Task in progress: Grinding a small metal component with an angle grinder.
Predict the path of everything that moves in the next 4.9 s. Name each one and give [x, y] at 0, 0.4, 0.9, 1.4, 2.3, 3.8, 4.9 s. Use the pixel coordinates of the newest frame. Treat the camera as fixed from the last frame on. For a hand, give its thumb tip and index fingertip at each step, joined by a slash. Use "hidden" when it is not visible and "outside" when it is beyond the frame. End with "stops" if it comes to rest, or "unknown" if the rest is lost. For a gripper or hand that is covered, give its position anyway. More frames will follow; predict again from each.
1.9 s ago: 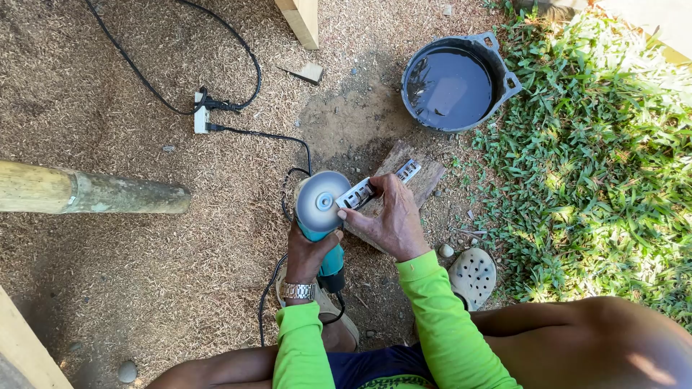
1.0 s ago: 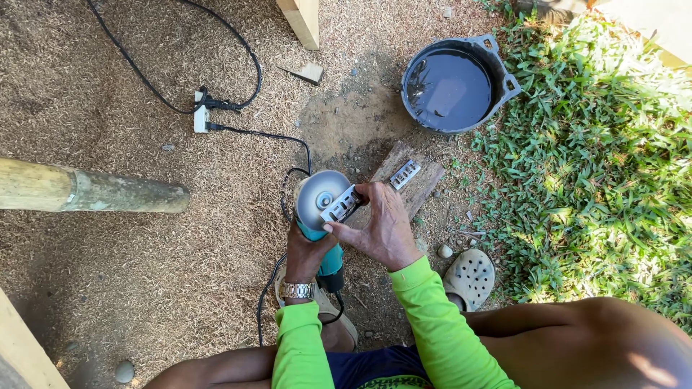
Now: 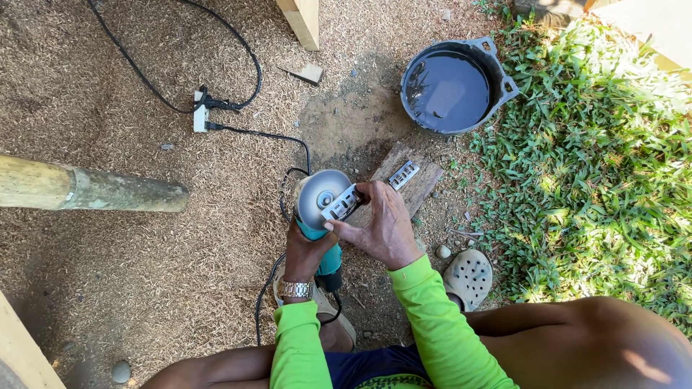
small slotted metal component: [342, 203] [345, 200] [352, 197] [355, 194] [361, 191] [354, 199] [340, 207]
right hand: [329, 229]/[359, 189] [334, 225]/[363, 187] [337, 219]/[369, 184] [342, 216]/[373, 183] [345, 211]/[378, 180] [341, 222]/[370, 184] [329, 234]/[356, 191]

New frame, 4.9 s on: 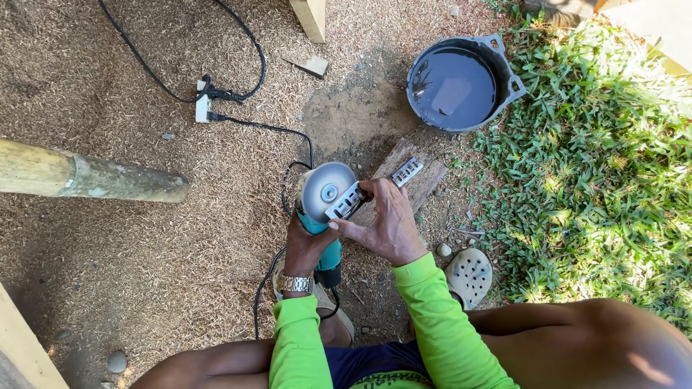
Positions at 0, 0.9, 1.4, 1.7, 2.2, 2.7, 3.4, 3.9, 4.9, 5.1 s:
small slotted metal component: [345, 202] [351, 199] [356, 196] [359, 193] [362, 191] [367, 188] [353, 197] [341, 202] stops
right hand: [333, 229]/[361, 186] [338, 224]/[367, 185] [342, 218]/[372, 184] [344, 214]/[376, 181] [346, 212]/[379, 180] [350, 209]/[383, 178] [341, 222]/[369, 180] [331, 228]/[358, 183] stops

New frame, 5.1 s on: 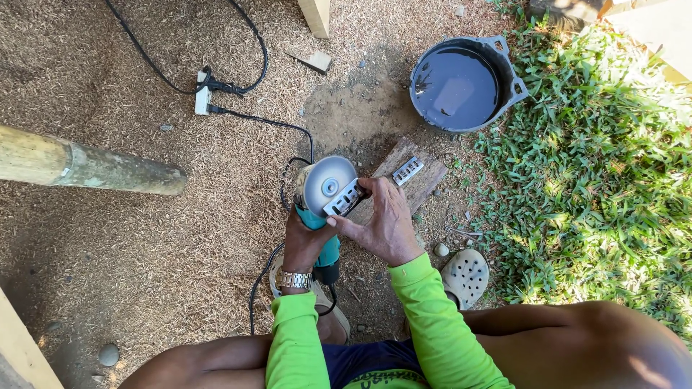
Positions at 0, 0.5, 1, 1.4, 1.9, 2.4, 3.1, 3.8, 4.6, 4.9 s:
small slotted metal component: [343, 199] [346, 198] [348, 196] [350, 195] [352, 193] [357, 191] [363, 188] [370, 185] [355, 194] [343, 202]
left hand: [341, 220]/[319, 196] [341, 221]/[321, 196] [341, 222]/[321, 194] [339, 225]/[325, 201] stops
right hand: [332, 223]/[362, 184] [333, 222]/[364, 182] [334, 220]/[366, 182] [336, 218]/[367, 180] [337, 215]/[369, 179] [344, 213]/[376, 177] [347, 210]/[381, 176] [353, 205]/[386, 174] [341, 218]/[374, 179] [332, 229]/[363, 186]

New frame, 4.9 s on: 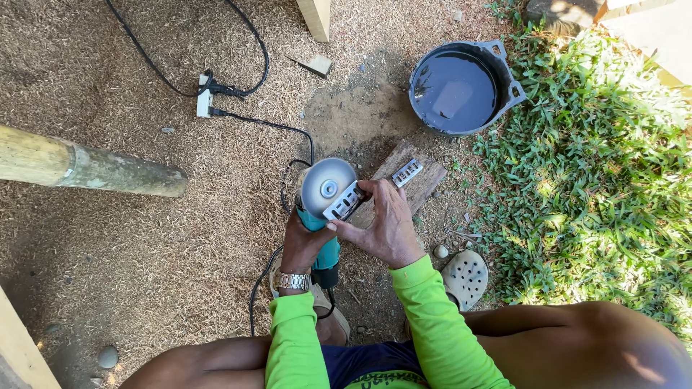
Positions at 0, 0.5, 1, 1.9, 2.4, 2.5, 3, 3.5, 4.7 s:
small slotted metal component: [343, 202] [342, 203] [343, 201] [345, 200] [349, 197] [349, 197] [354, 195] [359, 193] [372, 185]
right hand: [331, 229]/[362, 186] [331, 229]/[360, 186] [331, 228]/[361, 185] [332, 226]/[362, 184] [335, 223]/[366, 182] [335, 222]/[366, 182] [341, 218]/[371, 181] [344, 214]/[375, 181] [356, 205]/[389, 176]

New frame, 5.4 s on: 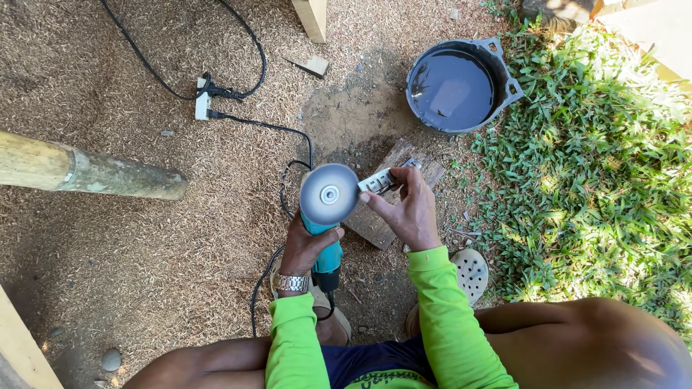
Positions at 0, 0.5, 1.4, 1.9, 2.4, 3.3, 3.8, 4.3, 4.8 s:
teal angle grinder: [327, 217] [314, 210] [318, 210] [319, 210] [320, 209] [315, 207] [315, 205] [306, 204] [316, 202]
small slotted metal component: [378, 182] [407, 181] [397, 189] [399, 186] [393, 186] [379, 183] [375, 186] [381, 197] [384, 196]
left hand: [340, 230]/[329, 202] [332, 224]/[320, 203] [337, 224]/[327, 203] [337, 224]/[326, 202] [337, 224]/[327, 202] [332, 222]/[320, 197] [332, 221]/[321, 196] [322, 220]/[319, 200] [331, 218]/[319, 191]
right hand: [362, 198]/[394, 176] [437, 179]/[392, 176] [423, 184]/[387, 187] [423, 180]/[388, 181] [420, 180]/[383, 173] [407, 178]/[379, 172] [402, 177]/[369, 172] [402, 181]/[380, 185] [395, 186]/[387, 179]

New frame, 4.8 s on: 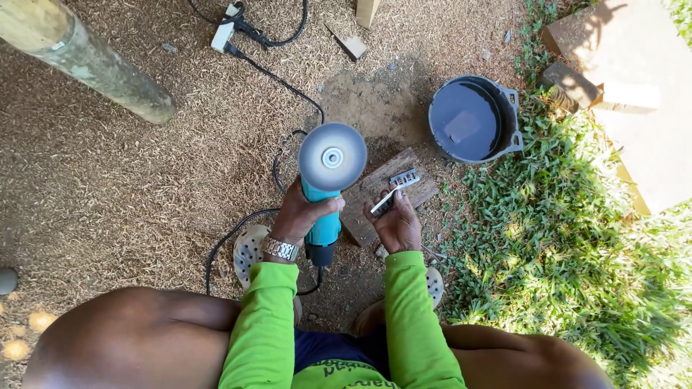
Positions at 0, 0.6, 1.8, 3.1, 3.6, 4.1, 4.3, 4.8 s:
small slotted metal component: [385, 201] [389, 202] [396, 206] [399, 205] [400, 207] [400, 208] [401, 206] [397, 195]
right hand: [399, 195]/[392, 187] [402, 194]/[398, 185] [417, 193]/[409, 192] [420, 193]/[412, 193] [420, 192]/[412, 192] [419, 192]/[411, 191] [418, 192]/[411, 190] [398, 197]/[402, 182]

